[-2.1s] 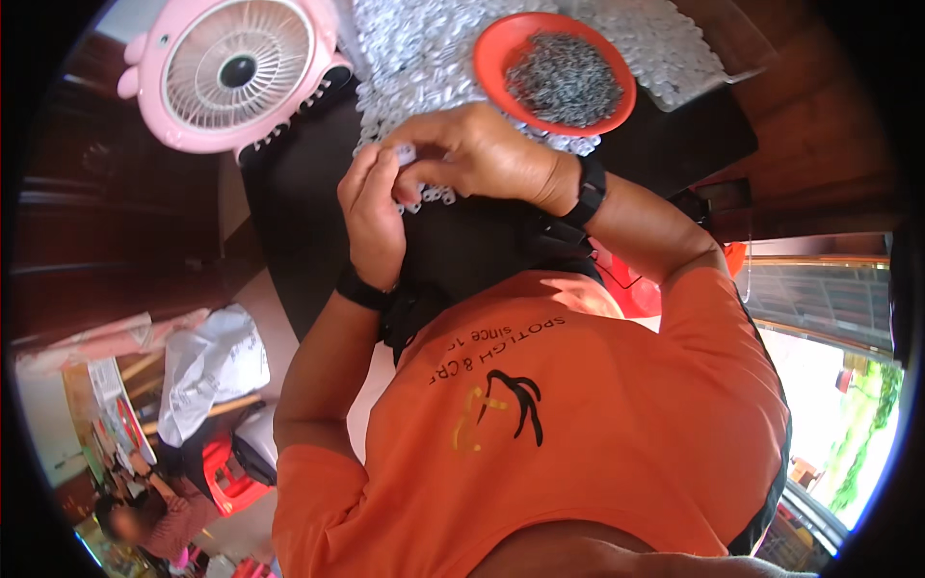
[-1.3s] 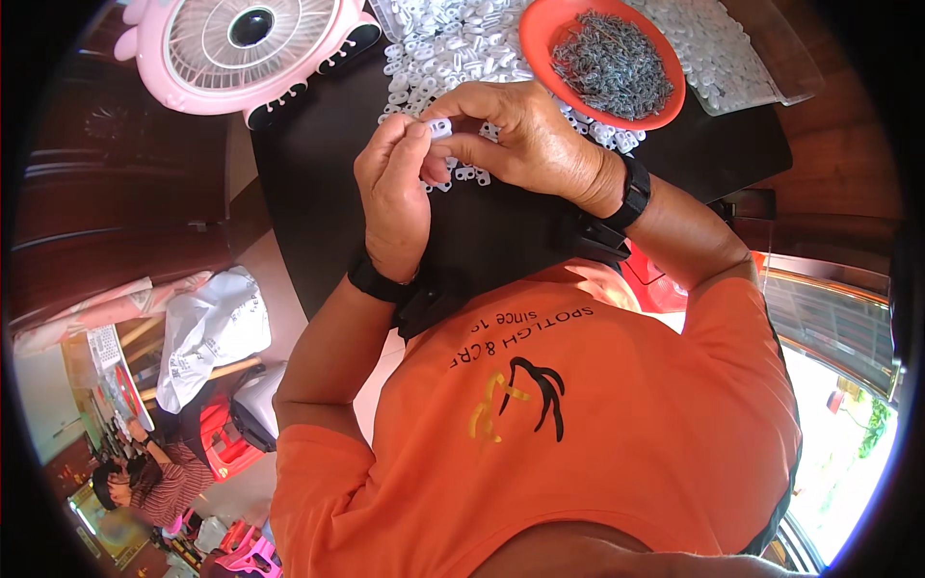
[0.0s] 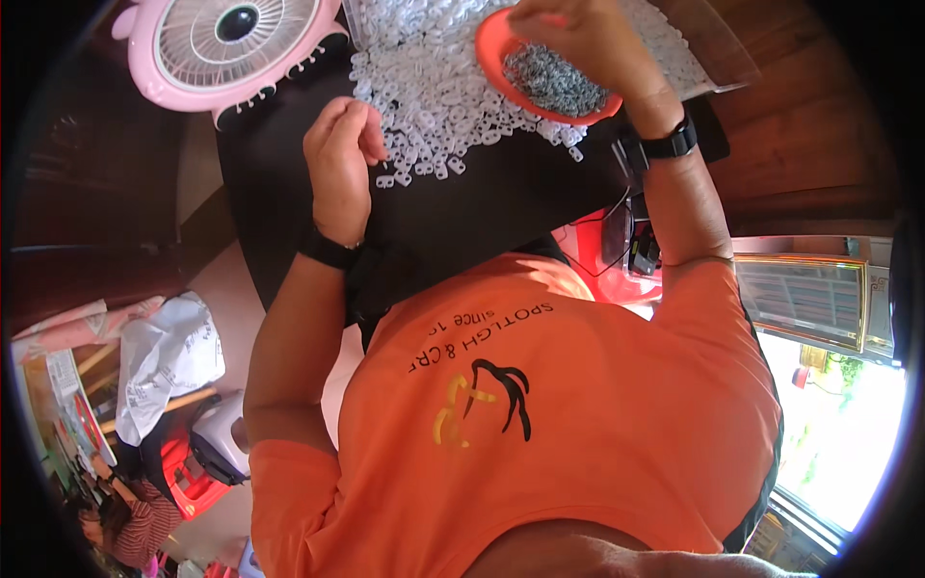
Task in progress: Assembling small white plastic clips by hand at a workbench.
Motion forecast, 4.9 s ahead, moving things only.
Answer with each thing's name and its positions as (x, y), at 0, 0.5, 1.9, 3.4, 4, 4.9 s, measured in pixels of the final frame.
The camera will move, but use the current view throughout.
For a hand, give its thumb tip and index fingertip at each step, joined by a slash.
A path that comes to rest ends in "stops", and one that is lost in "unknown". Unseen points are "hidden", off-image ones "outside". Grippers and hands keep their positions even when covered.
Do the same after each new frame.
white plastic clip half: hidden (458, 163) (407, 119) (408, 116) (407, 116) (384, 100)
left hand: (355, 102)/(377, 121) (367, 104)/(386, 118) (393, 115)/(408, 130) (403, 113)/(410, 133) (400, 112)/(409, 134) (374, 98)/(388, 114)
right hand: (523, 23)/(519, 14) (465, 173)/(471, 158) (409, 133)/(402, 117) (535, 37)/(536, 31) (525, 35)/(529, 33) (531, 34)/(526, 27)

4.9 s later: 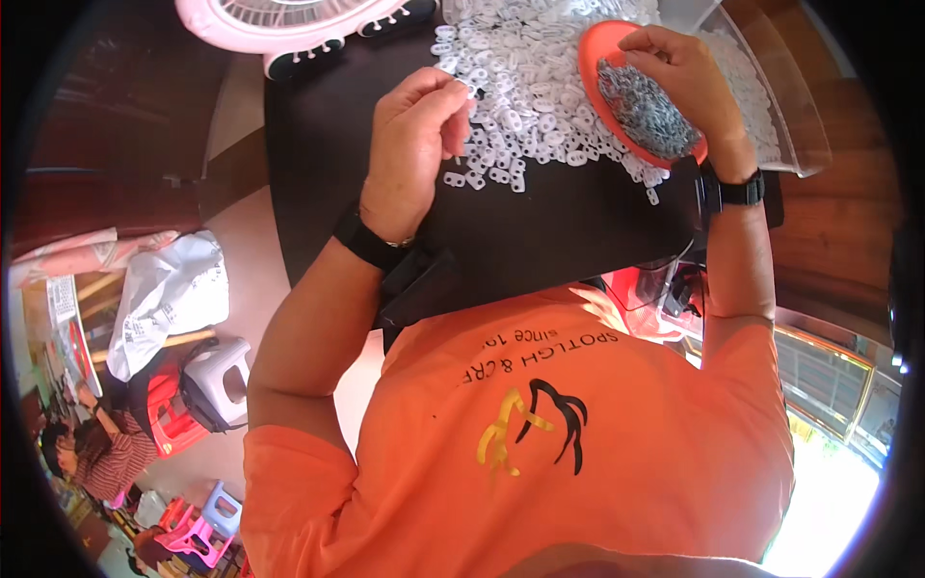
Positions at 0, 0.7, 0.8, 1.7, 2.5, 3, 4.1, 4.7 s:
white plastic clip half: (470, 90) (473, 98) (478, 99) (478, 96) (483, 105) (480, 110) (475, 111) (443, 86)
small metal spring: hidden (644, 55) (649, 57) (609, 45) (482, 93) (480, 98) (473, 108) hidden
left hand: (459, 85)/(470, 105) (466, 96)/(475, 114) (468, 97)/(477, 114) (470, 96)/(478, 115) (475, 108)/(481, 124) (480, 111)/(481, 128) (477, 116)/(480, 133) (435, 83)/(445, 100)
right hand: (631, 55)/(625, 45) (651, 58)/(649, 49) (654, 59)/(652, 50) (613, 49)/(608, 42) (495, 88)/(484, 96) (492, 94)/(487, 104) (485, 107)/(488, 109) (516, 113)/(511, 94)

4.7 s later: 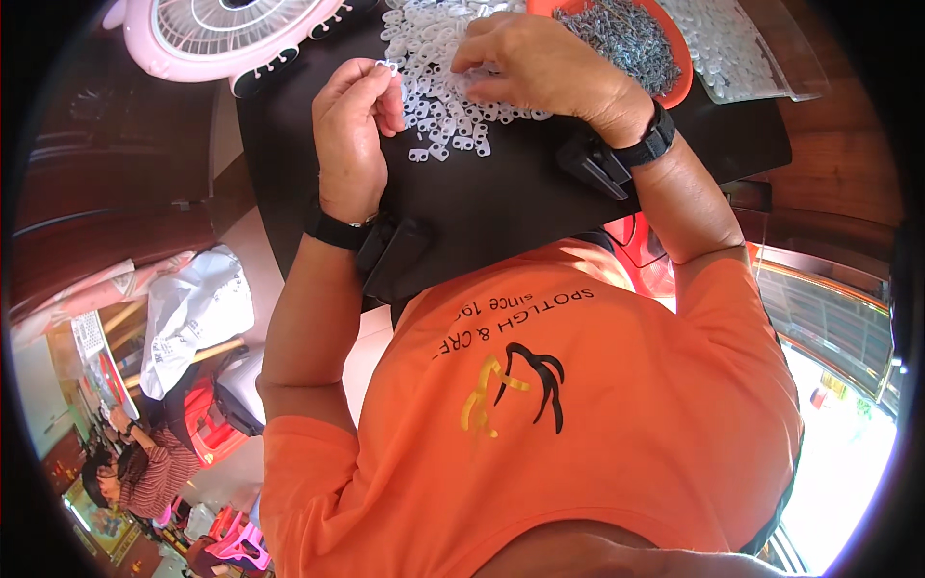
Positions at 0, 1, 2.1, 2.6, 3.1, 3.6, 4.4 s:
white plastic clip half: (389, 68) (415, 75) (411, 76) (400, 72) (407, 74) (407, 78) (417, 84)
white plastic clip half: hidden (443, 64) (424, 74) (429, 73) (425, 71) (431, 66) (419, 60)
left hand: (379, 67)/(394, 80) (405, 76)/(419, 91) (401, 74)/(422, 83) (391, 74)/(411, 82) (396, 76)/(417, 83) (394, 79)/(414, 87) (407, 85)/(420, 101)
right hand: (470, 78)/(462, 61) (454, 61)/(449, 68) (435, 80)/(425, 69) (443, 79)/(421, 69) (440, 64)/(426, 61) (443, 53)/(426, 56) (436, 57)/(425, 52)

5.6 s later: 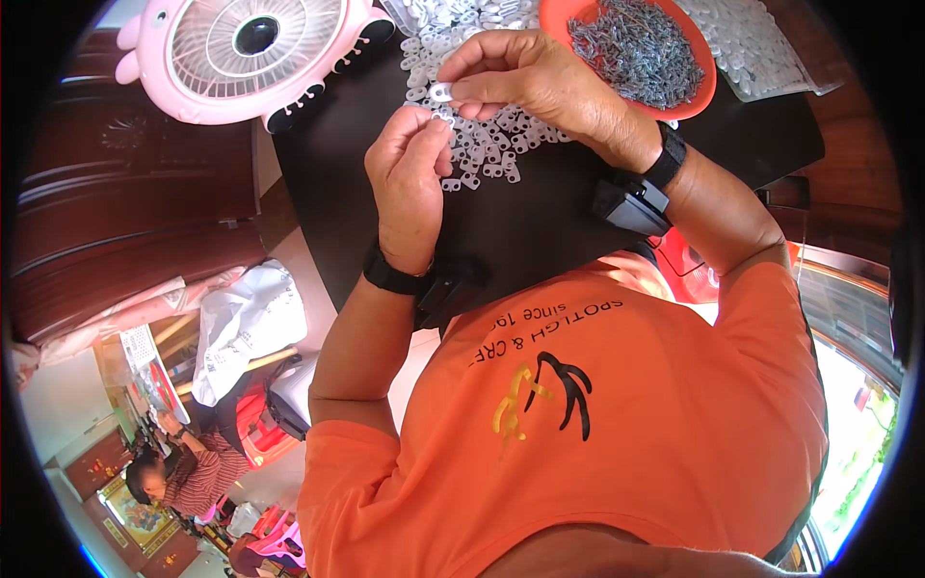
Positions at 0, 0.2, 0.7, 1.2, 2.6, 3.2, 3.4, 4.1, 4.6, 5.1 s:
white plastic clip half: (444, 117) (443, 116) (442, 118) (442, 122) (436, 118) (429, 116) (430, 120) (429, 130) (434, 128) (444, 134)
white plastic clip half: (441, 92) (440, 94) (438, 105) (440, 109) (436, 106) (432, 107) (432, 108) (432, 116) (440, 118) (449, 127)
left hand: (437, 121)/(450, 133) (436, 121)/(449, 133) (437, 121)/(447, 134) (438, 123)/(450, 137) (435, 122)/(444, 135) (426, 121)/(441, 132) (426, 123)/(442, 132) (410, 118)/(441, 120) (414, 120)/(445, 126) (421, 126)/(449, 134)
right hand: (457, 90)/(444, 80) (455, 95)/(443, 86) (453, 108)/(439, 97) (454, 112)/(441, 101) (451, 112)/(439, 100) (448, 126)/(434, 109) (446, 121)/(432, 105) (451, 139)/(429, 110) (450, 141)/(438, 114) (450, 152)/(445, 131)

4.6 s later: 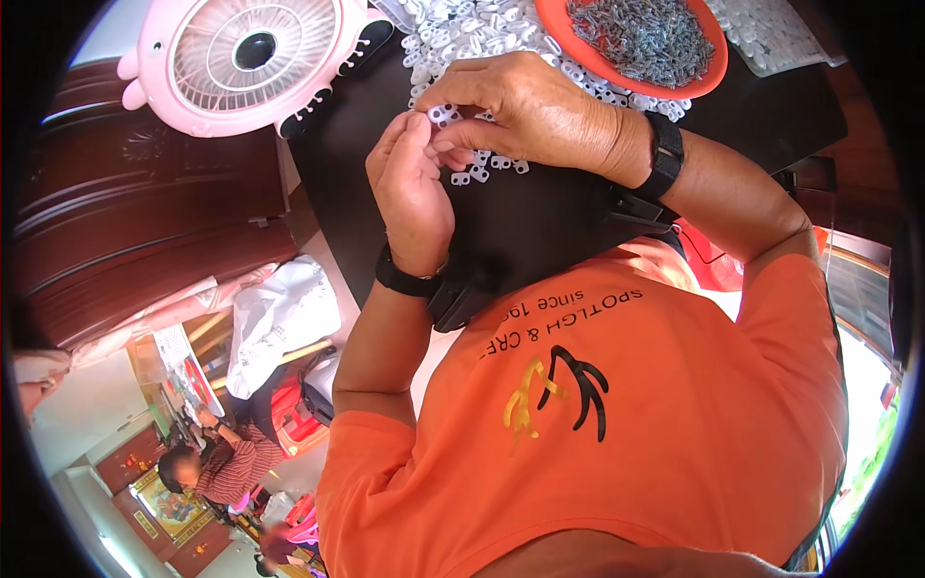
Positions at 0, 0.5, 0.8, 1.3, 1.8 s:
right hand: (453, 136)/(439, 110) (453, 148)/(447, 127) (456, 147)/(461, 128) (453, 153)/(423, 113) (451, 139)/(430, 111)

